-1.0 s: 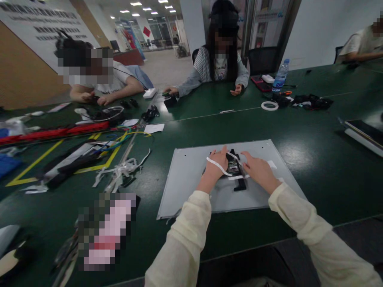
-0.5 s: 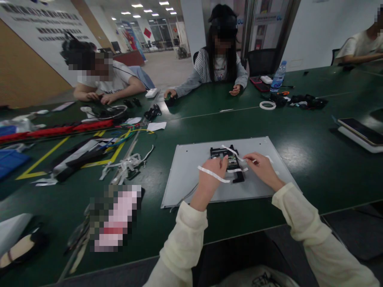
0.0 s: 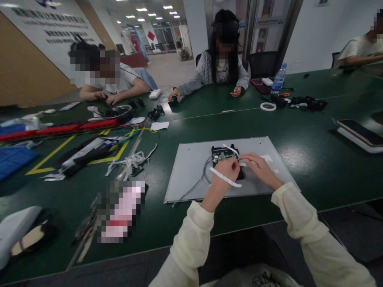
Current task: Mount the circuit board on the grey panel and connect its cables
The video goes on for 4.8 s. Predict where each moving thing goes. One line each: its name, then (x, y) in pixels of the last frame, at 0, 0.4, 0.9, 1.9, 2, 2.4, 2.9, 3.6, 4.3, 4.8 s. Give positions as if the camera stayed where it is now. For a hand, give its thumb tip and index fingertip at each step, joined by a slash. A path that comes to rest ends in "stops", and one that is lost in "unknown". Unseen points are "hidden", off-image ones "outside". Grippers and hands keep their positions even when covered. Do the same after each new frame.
white tape strip: (225, 178) (221, 182) (221, 183) (225, 183) (223, 184) (218, 189) (219, 196) (222, 168) (199, 163) (198, 168)
white tape strip: (243, 164) (239, 167) (240, 168) (240, 170) stops
left hand: (238, 164)/(238, 168) (232, 167)/(233, 171) (233, 168)/(231, 173) (233, 171)/(230, 173) (231, 172)/(228, 173) (224, 175)/(223, 176) (228, 178)/(227, 179) (203, 185)/(201, 171) (195, 182)/(201, 174) (194, 179)/(199, 175)
right hand: (246, 161)/(240, 161) (242, 165)/(245, 171) (244, 166)/(246, 169) (246, 169)/(249, 167) (247, 169)/(250, 165) (252, 167)/(251, 163) (231, 202)/(229, 194) (232, 181)/(231, 178) (202, 170)/(201, 168) (201, 175)/(200, 173)

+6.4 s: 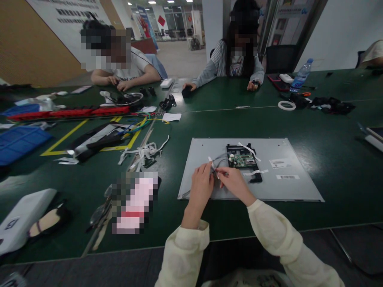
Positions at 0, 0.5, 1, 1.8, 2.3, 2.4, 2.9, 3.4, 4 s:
grey metal panel: (246, 168) (246, 168) (246, 168) (249, 168) (255, 156) (262, 156) (300, 154) (307, 154) (313, 152)
white tape strip: (213, 166) (213, 165) (216, 169) (291, 119) stops
left hand: (210, 175)/(213, 162) (211, 174)/(216, 165) (211, 174)/(211, 161) (219, 151)/(216, 142) (205, 149)/(206, 145) (206, 150)/(208, 146) (209, 152)/(210, 154) (210, 153)/(212, 156) (211, 153)/(213, 156)
right hand: (218, 175)/(213, 172) (218, 174)/(213, 173) (222, 180)/(219, 181) (228, 203)/(218, 191) (224, 169)/(218, 160) (227, 164)/(222, 155) (257, 144)/(259, 137) (261, 153)/(261, 147) (270, 145)/(272, 139)

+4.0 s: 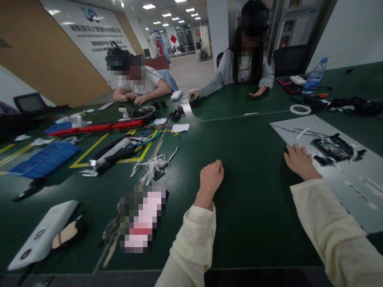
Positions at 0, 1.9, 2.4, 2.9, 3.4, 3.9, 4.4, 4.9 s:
grey metal panel: (340, 163) (347, 160) stops
circuit board in black bracket with cable: (334, 147) hidden hidden (335, 138) (291, 143) (246, 178) stops
white tape strip: (303, 133) (303, 133) (303, 133) (303, 133) (303, 133) (303, 133) (303, 133) (312, 131)
white tape strip: (335, 165) hidden hidden (322, 149) (288, 159) (261, 191) stops
white tape strip: hidden hidden hidden (348, 128) (302, 126) (251, 158) (253, 165) (253, 165)
left hand: (220, 165)/(222, 167) (222, 166)/(223, 168) (222, 167)/(224, 169) (222, 166)/(224, 169) (221, 164)/(222, 165) (224, 159)/(225, 156) (228, 166)/(228, 160) (227, 167)/(228, 163)

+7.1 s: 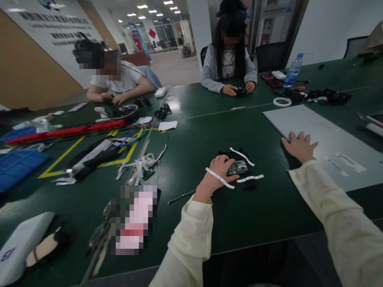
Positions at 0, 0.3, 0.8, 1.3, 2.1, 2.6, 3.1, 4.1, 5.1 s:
grey metal panel: hidden (319, 145) (303, 152) (271, 163) (236, 172) (233, 172) (234, 171) (242, 169) (244, 166)
circuit board in black bracket with cable: (237, 167) (238, 168) (240, 159) (245, 148) (247, 160) (248, 161) (255, 160) stops
white tape strip: (220, 178) (221, 178) (216, 175) (210, 169) (221, 171) (224, 173) (188, 203) (205, 215) (229, 171)
white tape strip: (250, 178) (250, 178) (249, 169) (244, 157) (250, 166) (257, 166) stops
white tape strip: (242, 155) (242, 155) (239, 145) (233, 132) (245, 146) (255, 146) stops
left hand: (237, 177)/(236, 161) (239, 178)/(237, 161) (234, 168)/(231, 152) (228, 158)/(223, 141) (237, 167)/(232, 152) (239, 170)/(234, 154) (206, 187)/(195, 170) (214, 192)/(203, 177) (241, 167)/(231, 146)

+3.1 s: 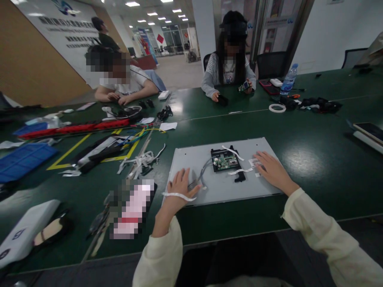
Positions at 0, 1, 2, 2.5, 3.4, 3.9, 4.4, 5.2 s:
grey metal panel: (226, 171) (233, 169) stops
circuit board in black bracket with cable: (226, 161) (226, 161) (226, 161) (232, 152) stops
white tape strip: (179, 195) (191, 206) (213, 170) (214, 169) (215, 170) (228, 163) stops
white tape strip: (233, 151) (233, 151) (233, 151) (233, 151) (233, 151) (233, 151) (234, 143) (234, 137)
left hand: (198, 184)/(189, 169) (205, 188)/(196, 174) (230, 166)/(223, 147) (230, 168)/(229, 154) (231, 166)/(229, 152) (234, 152)/(236, 149) (234, 153)/(235, 150) (233, 154)/(233, 146)
right hand: (258, 166)/(254, 156) (266, 163)/(264, 152) (266, 162)/(264, 152) (266, 162)/(263, 153) (266, 162)/(263, 153) (247, 145)/(243, 145) (241, 151)/(241, 151) (241, 145)/(242, 147)

